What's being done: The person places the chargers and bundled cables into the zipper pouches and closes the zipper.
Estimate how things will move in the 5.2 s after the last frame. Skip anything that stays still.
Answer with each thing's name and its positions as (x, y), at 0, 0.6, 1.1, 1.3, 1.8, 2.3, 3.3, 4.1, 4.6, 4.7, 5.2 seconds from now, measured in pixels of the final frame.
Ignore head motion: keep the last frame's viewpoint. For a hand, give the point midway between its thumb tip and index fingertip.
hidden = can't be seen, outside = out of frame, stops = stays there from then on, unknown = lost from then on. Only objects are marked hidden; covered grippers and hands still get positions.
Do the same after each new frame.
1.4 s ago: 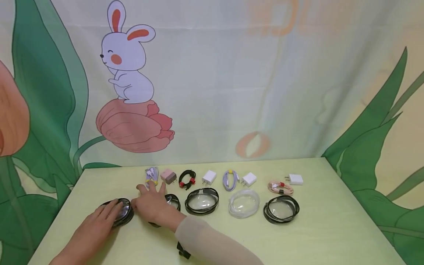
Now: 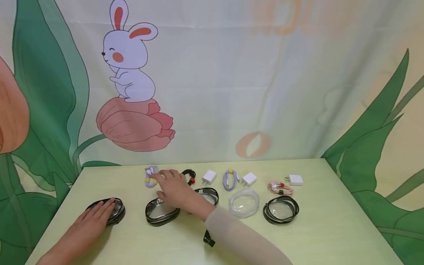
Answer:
black-rimmed clear zipper pouch: (162, 211) (162, 211) (163, 210) (161, 210) (155, 211) (155, 211) (148, 212) stops
left hand: (117, 206) (153, 202) (163, 206) (162, 207) (163, 203) (164, 206) (161, 202) (159, 200) stops
right hand: (155, 178) (171, 173) (169, 175) (168, 175) (169, 174) (169, 173) (166, 174) (160, 169) (157, 168) (157, 169) (153, 173)

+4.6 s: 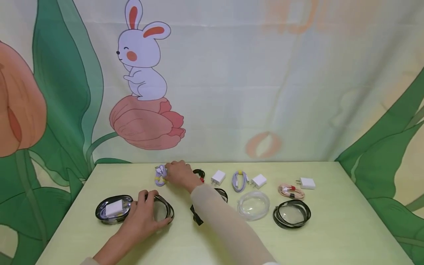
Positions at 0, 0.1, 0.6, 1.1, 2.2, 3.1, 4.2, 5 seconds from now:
purple cable with yellow tie: (160, 175) (160, 175) (159, 173) (156, 176) (152, 178) (157, 175) (171, 197) (167, 201)
right hand: (166, 167) (166, 168) (162, 172) (159, 175) (156, 176) (159, 173) (170, 193) (169, 194)

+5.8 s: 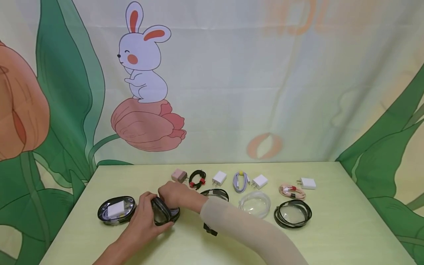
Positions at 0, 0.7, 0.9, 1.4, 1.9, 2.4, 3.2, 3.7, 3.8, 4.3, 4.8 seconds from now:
pink charger: (179, 175) (178, 175) (177, 175) (178, 175) (178, 175) (177, 175) (177, 175) (178, 177) (178, 177) (174, 182) (168, 195)
right hand: (165, 194) (170, 171) (173, 169) (175, 167) (176, 170) (176, 170) (176, 170) (177, 172) (177, 173) (173, 177) (169, 189)

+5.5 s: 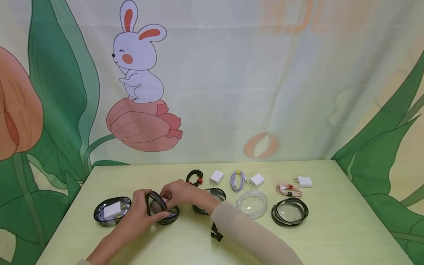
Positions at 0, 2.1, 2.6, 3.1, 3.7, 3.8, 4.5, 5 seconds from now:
left hand: (161, 192) (164, 197) (164, 204) (166, 203) (166, 202) (166, 201) (159, 205) (162, 201)
right hand: (163, 196) (170, 189) (171, 188) (176, 191) (177, 198) (176, 198) (171, 191) (174, 196)

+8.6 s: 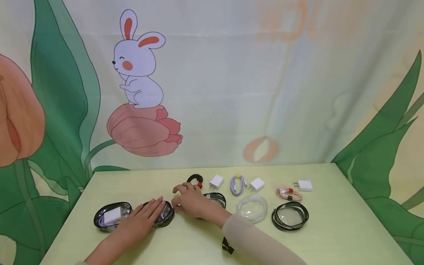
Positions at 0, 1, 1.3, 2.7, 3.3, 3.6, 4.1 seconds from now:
black-rimmed clear zipper pouch: (158, 213) (157, 213) (157, 213) (152, 212) (149, 213) stops
left hand: (161, 204) (164, 204) (164, 203) (157, 204) (158, 207) (167, 208) (191, 204)
right hand: (176, 200) (175, 200) (175, 203) (168, 208) (183, 195) (198, 186) (212, 184)

